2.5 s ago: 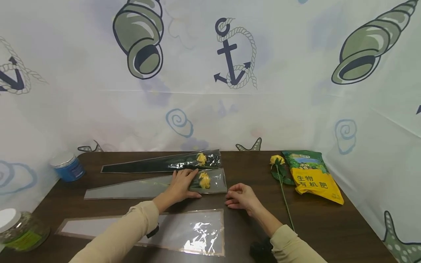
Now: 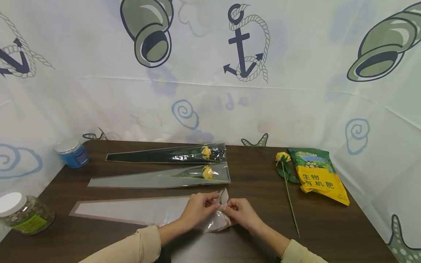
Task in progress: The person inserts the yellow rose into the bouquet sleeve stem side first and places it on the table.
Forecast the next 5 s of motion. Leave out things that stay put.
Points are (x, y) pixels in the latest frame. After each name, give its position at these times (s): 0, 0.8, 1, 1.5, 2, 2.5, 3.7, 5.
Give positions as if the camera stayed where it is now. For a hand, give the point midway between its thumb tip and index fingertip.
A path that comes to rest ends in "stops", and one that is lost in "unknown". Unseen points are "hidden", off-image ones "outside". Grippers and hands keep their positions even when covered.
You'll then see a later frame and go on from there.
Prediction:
pink-edged white bouquet sleeve: (153, 211) (170, 220) (169, 225) (171, 226) (162, 225) (158, 217) (184, 222) (189, 222)
yellow rose: (286, 183) (286, 183) (286, 183) (288, 185) (273, 180) (275, 160) (258, 176) (254, 176)
left hand: (215, 199) (212, 196) (211, 194) (214, 196) (215, 196) (217, 195) (225, 189) (227, 187)
right hand: (218, 211) (221, 203) (238, 188) (281, 189) (264, 186) (260, 168) (240, 178) (245, 175)

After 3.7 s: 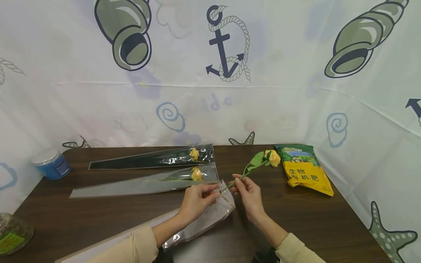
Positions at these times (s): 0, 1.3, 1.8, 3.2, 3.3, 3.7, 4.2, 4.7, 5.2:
yellow rose: (245, 175) (240, 174) (237, 175) (231, 183) (232, 184) (228, 186) (228, 188) (229, 190) (225, 195)
right hand: (228, 177) (233, 175) (232, 174) (234, 173) (235, 173) (229, 178) (235, 176) (243, 172) (236, 178)

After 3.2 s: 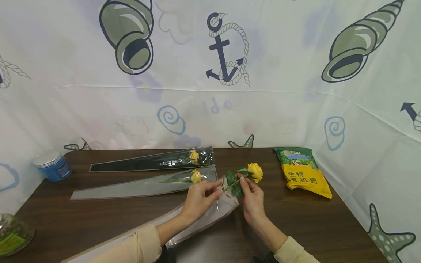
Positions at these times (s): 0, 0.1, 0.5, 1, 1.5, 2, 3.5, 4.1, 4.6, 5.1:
pink-edged white bouquet sleeve: (158, 223) (158, 223) (158, 222) (158, 222) (158, 222) (161, 220) (146, 220) (154, 220) (153, 218) (148, 218)
yellow rose: (231, 185) (232, 185) (228, 187) (228, 190) (229, 191) (225, 197) (213, 205) (210, 205) (206, 209) (195, 215)
left hand: (217, 187) (217, 186) (217, 185) (218, 186) (217, 186) (218, 185) (218, 185) (197, 208) (195, 211) (192, 210)
right hand: (234, 175) (235, 175) (228, 180) (235, 178) (242, 174) (235, 179) (223, 196) (227, 197) (224, 202) (212, 211)

